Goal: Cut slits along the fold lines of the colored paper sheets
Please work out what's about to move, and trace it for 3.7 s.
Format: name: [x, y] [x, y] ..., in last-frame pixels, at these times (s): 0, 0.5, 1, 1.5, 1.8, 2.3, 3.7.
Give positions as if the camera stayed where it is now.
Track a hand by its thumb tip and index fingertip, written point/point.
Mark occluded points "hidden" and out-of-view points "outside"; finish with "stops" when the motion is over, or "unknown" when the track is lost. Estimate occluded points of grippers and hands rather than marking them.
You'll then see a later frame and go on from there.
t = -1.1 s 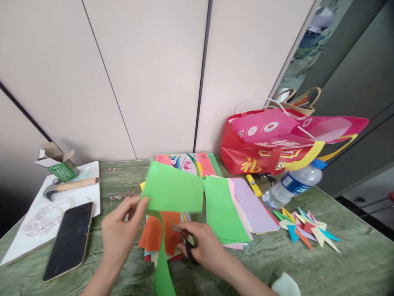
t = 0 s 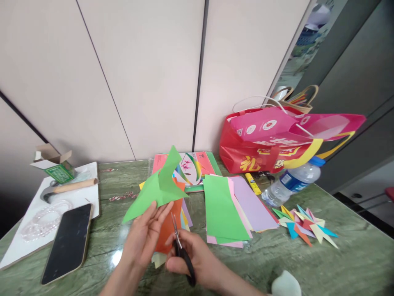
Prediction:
black-handled scissors: [181, 251] [184, 247] [186, 240] [186, 243] [187, 241] [187, 240] [187, 238]
green paper sheet with slits: [158, 190] [161, 192] [165, 195] [161, 198] [165, 201] stops
right hand: [168, 272]/[170, 248] [173, 258]/[170, 248] [172, 246]/[173, 240] [173, 254]/[173, 239] [174, 253]/[173, 239] [175, 251]/[173, 237] [174, 248]/[176, 240]

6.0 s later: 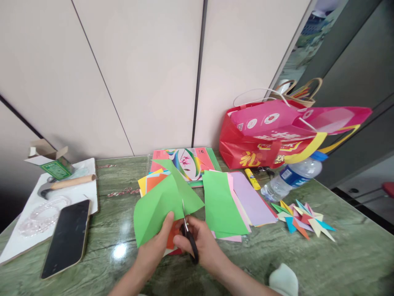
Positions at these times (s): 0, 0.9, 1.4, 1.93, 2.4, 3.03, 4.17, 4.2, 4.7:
black-handled scissors: [188, 232] [188, 232] [188, 231] [190, 231] [190, 230] [190, 229] [190, 228] [190, 228] [194, 223]
right hand: [173, 241]/[175, 232] [172, 237]/[177, 235] [173, 239]/[175, 232] [173, 238]/[177, 232] [173, 236]/[179, 234] [176, 231]/[180, 235] [176, 229]/[180, 234] [176, 229]/[180, 233] [179, 225]/[183, 227]

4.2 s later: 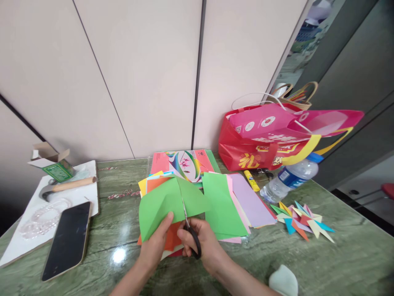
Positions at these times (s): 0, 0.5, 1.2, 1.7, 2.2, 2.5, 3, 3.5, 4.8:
black-handled scissors: [190, 229] [194, 224] [204, 212] [205, 203] [200, 202] [202, 198] [227, 190] [201, 214] [200, 210]
green paper sheet with slits: hidden [165, 205] [176, 198] [189, 204] [189, 200] [189, 201] [217, 201] [225, 219] [225, 219]
orange paper sheet: [171, 235] [171, 235] [171, 235] [171, 235] [171, 235] [171, 235] [171, 235] [163, 215] [178, 216]
right hand: [176, 230]/[180, 235] [179, 226]/[184, 228] [193, 206]/[194, 204] [195, 203]/[196, 196] [200, 205]/[198, 188] [200, 201]/[199, 186] [229, 195]/[227, 183] [189, 212]/[192, 204] [188, 214]/[190, 203]

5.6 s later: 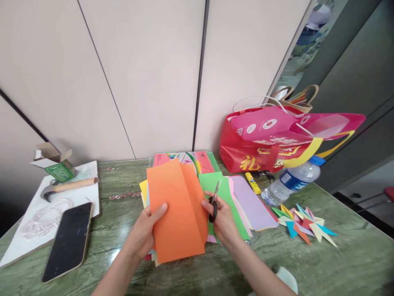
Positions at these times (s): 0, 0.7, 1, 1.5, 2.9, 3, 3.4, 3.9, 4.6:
black-handled scissors: [214, 203] [225, 195] [230, 192] [226, 193] [226, 192] [228, 191] [198, 225] [192, 234] [194, 234]
orange paper sheet: [177, 210] [185, 209] [187, 212] [184, 222] [183, 192] [176, 186] [162, 175] [160, 173] [170, 177]
left hand: [171, 207]/[175, 202] [169, 205]/[172, 201] [170, 211]/[175, 206] [167, 205]/[169, 207] [167, 207]/[171, 203] [163, 204]/[167, 200] [157, 198]/[158, 193] [155, 196]/[156, 197] [165, 203]/[165, 207]
right hand: [202, 202]/[204, 194] [213, 193]/[216, 186] [217, 191]/[220, 184] [214, 193]/[218, 186] [217, 191]/[219, 184] [217, 191]/[218, 182] [184, 229]/[189, 221] [178, 244]/[180, 233] [182, 243]/[181, 229]

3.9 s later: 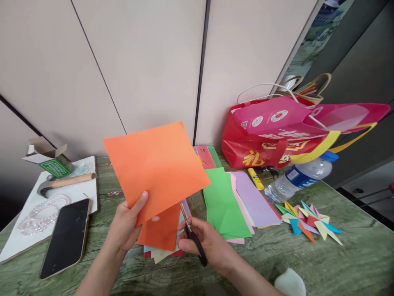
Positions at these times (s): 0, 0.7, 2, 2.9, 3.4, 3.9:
orange paper sheet: [158, 169] [168, 175] stops
left hand: [152, 194]/[154, 195] [163, 202]/[163, 206] [162, 203]/[163, 209] stops

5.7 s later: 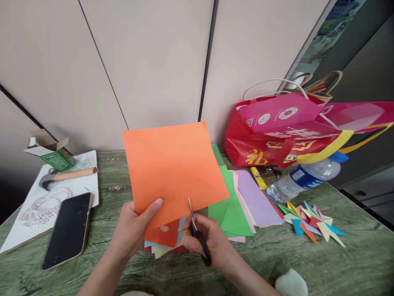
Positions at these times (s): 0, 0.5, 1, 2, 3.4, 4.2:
orange paper sheet: [175, 172] [175, 172] [174, 171] [178, 180] [178, 177] [183, 180]
left hand: [165, 202]/[166, 207] [165, 202]/[165, 209] [164, 202]/[165, 206] [167, 202]/[171, 195] [167, 204]/[168, 215] [171, 209]/[173, 220]
right hand: [181, 241]/[186, 233] [181, 240]/[186, 234] [181, 238]/[187, 235] [182, 237]/[186, 228] [183, 234]/[187, 229] [185, 237]/[182, 226]

